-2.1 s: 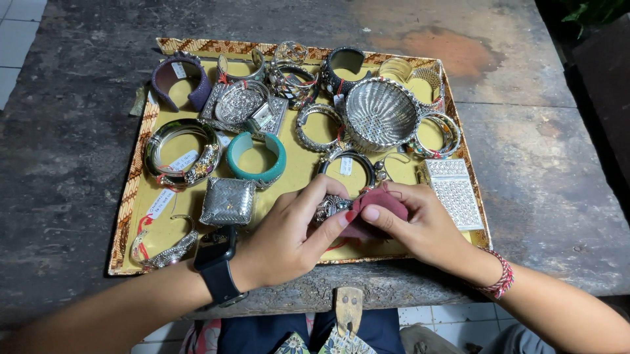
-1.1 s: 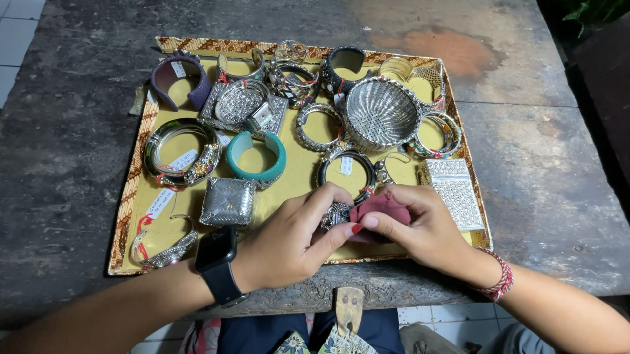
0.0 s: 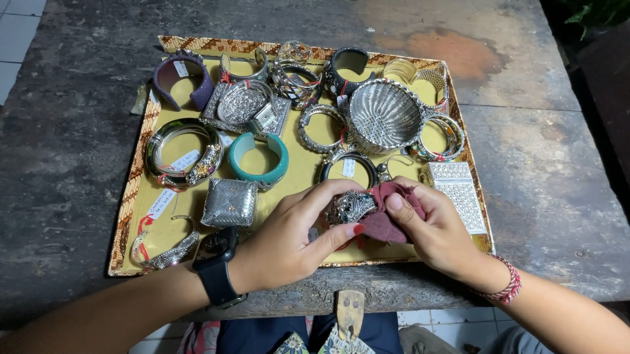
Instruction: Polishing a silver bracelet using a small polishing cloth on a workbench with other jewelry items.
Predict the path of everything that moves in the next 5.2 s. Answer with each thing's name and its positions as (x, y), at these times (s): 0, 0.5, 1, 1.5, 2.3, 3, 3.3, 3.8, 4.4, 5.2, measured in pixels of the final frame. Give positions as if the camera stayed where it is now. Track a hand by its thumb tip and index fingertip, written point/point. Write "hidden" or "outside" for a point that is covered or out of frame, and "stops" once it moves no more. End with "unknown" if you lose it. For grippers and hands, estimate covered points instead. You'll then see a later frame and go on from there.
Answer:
ornate silver bracelet: (350, 207) (346, 220) (347, 225) (347, 225) (352, 208) (352, 209) (350, 223) stops
left hand: (355, 226)/(361, 187) (361, 237)/(362, 199) (364, 247)/(362, 205) (365, 248)/(366, 207) (350, 230)/(352, 189) (349, 231)/(353, 190) (357, 247)/(361, 203) stops
right hand: (390, 200)/(386, 216) (376, 208)/(369, 216) (374, 218)/(374, 228) (373, 222)/(373, 226) (396, 205)/(393, 217) (394, 209)/(380, 203) (381, 219)/(378, 226) (385, 215)/(380, 227) stops

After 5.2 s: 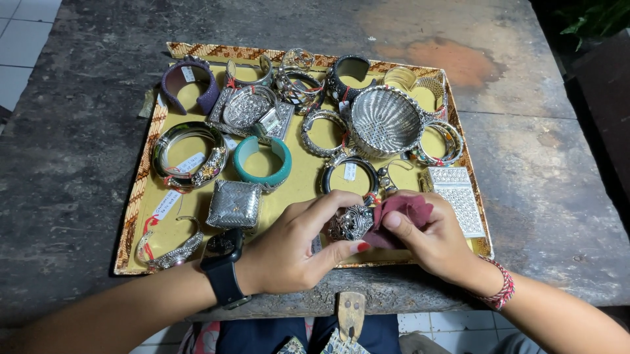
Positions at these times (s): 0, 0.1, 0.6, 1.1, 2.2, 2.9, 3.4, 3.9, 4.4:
ornate silver bracelet: (351, 222) (353, 215) (353, 215) (353, 217) (350, 225) (352, 212) (350, 232) stops
left hand: (358, 245)/(362, 204) (356, 238)/(359, 199) (356, 238)/(358, 199) (356, 239)/(359, 200) (359, 246)/(364, 209) (354, 233)/(357, 197) (358, 251)/(366, 214) (364, 260)/(370, 218) (365, 261)/(369, 221)
right hand: (386, 215)/(385, 230) (393, 211)/(381, 210) (388, 209)/(377, 211) (388, 210)/(377, 213) (382, 221)/(382, 221) (392, 210)/(384, 210) (380, 225)/(377, 228) (375, 234)/(373, 231) (369, 242)/(376, 233)

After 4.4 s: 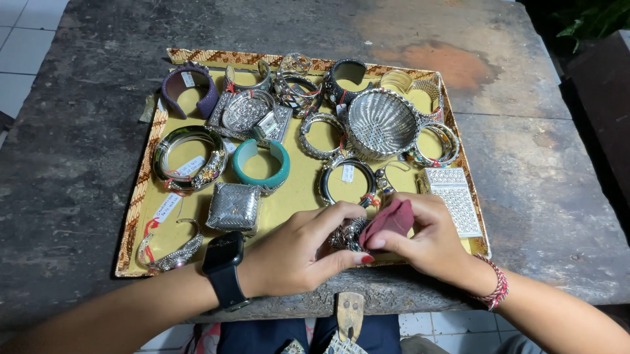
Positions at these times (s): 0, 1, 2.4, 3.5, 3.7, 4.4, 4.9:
ornate silver bracelet: (348, 236) (354, 242) (349, 257) (355, 253) (358, 252) (352, 251) (364, 259)
maroon polishing cloth: (388, 223) (404, 230) (392, 239) (387, 223) (394, 223) (384, 229) (391, 233)
left hand: (363, 260)/(366, 220) (355, 274)/(349, 238) (361, 285)/(365, 241) (366, 279)/(362, 244) (367, 271)/(362, 244) (350, 260)/(355, 247) (372, 277)/(364, 259)
right hand: (366, 241)/(373, 233) (386, 243)/(375, 232) (376, 258)/(386, 258) (384, 228)/(378, 241) (390, 229)/(367, 220) (375, 244)/(357, 206) (392, 238)/(364, 221)

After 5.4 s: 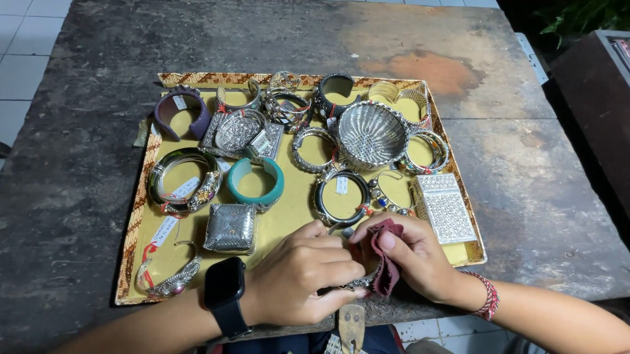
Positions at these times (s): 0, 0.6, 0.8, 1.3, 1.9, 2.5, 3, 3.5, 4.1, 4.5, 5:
ornate silver bracelet: (364, 276) (361, 276) (364, 250) (361, 274) (359, 271) (348, 248) (351, 253) (348, 262) (355, 271) (356, 269) (350, 283)
maroon polishing cloth: (385, 256) (380, 260) (377, 263) (385, 251) (384, 252) (383, 254) (371, 270) (380, 266) (380, 290) (383, 283) (390, 287)
left hand: (367, 290)/(347, 283) (350, 274)/(338, 284) (346, 271)/(341, 277) (358, 288)/(338, 278) (364, 300)/(347, 271) (356, 263)/(338, 260) (349, 253)/(329, 269) (361, 272)/(333, 276) (361, 279)/(333, 283) (351, 270)/(334, 280) (359, 302)/(341, 293)
right hand: (382, 237)/(355, 240) (375, 236)/(352, 243) (358, 276)/(348, 233) (374, 241)/(353, 240) (386, 242)/(369, 251) (380, 245)/(385, 257) (375, 263)/(383, 269) (358, 273)/(377, 280) (354, 304)/(364, 275) (384, 280)/(364, 264) (377, 304)/(370, 284)

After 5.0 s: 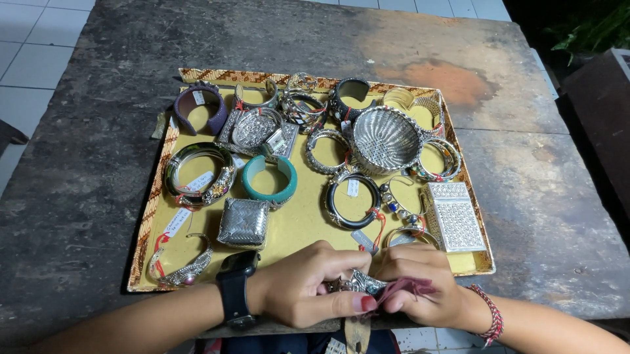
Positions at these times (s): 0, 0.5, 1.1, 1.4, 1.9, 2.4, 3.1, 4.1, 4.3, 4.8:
ornate silver bracelet: (362, 284) (361, 283) (358, 292) (365, 292) (361, 240) (356, 223) (363, 239) (370, 229) (370, 229) (368, 236)
maroon polishing cloth: (402, 290) (401, 289) (400, 288) (403, 280) (408, 229) (407, 216) (396, 230) (389, 240) (396, 239) (396, 239)
left hand: (371, 303)/(352, 293) (369, 299)/(356, 293) (371, 317)/(349, 296) (377, 321)/(365, 296) (374, 266)/(358, 243) (366, 245)/(362, 225) (352, 257)/(370, 257) (356, 252)/(371, 245) (345, 262)/(366, 256) (359, 264)/(362, 267)
right hand: (389, 306)/(380, 286) (392, 301)/(385, 294) (398, 308)/(386, 298) (397, 276)/(393, 282) (409, 207)/(406, 232) (410, 208)/(401, 203) (391, 225)/(385, 214) (386, 243)/(375, 201) (391, 235)/(381, 212) (390, 231)/(389, 221)

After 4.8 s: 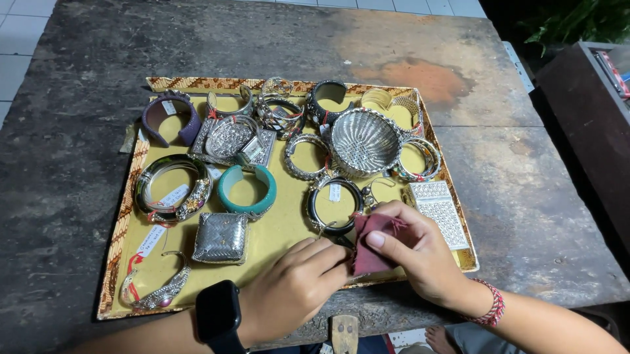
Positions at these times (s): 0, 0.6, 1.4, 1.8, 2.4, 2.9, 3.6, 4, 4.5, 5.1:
ornate silver bracelet: (348, 244) (347, 239) (350, 248) (348, 240) (336, 245) (330, 239) (334, 247) (334, 238) (344, 255) (338, 253)
maroon polishing cloth: (377, 244) (371, 246) (375, 241) (373, 248) (368, 252) (367, 243) (369, 245) (366, 243) (361, 235) (363, 239)
left hand: (339, 273)/(343, 276) (335, 270)/(347, 262) (347, 275)/(345, 276) (336, 265)/(346, 259) (343, 271)/(337, 285) (345, 269)/(339, 272) (345, 268)/(331, 285) (334, 261)/(326, 274) (340, 262)/(333, 279) (345, 267)/(332, 280)
right hand: (371, 236)/(370, 226) (366, 241)/(355, 213) (372, 232)/(364, 223) (364, 244)/(356, 216) (363, 244)/(360, 247) (364, 244)/(378, 271) (364, 243)/(353, 245) (364, 241)/(356, 246) (362, 232)/(369, 255) (364, 242)/(382, 253)

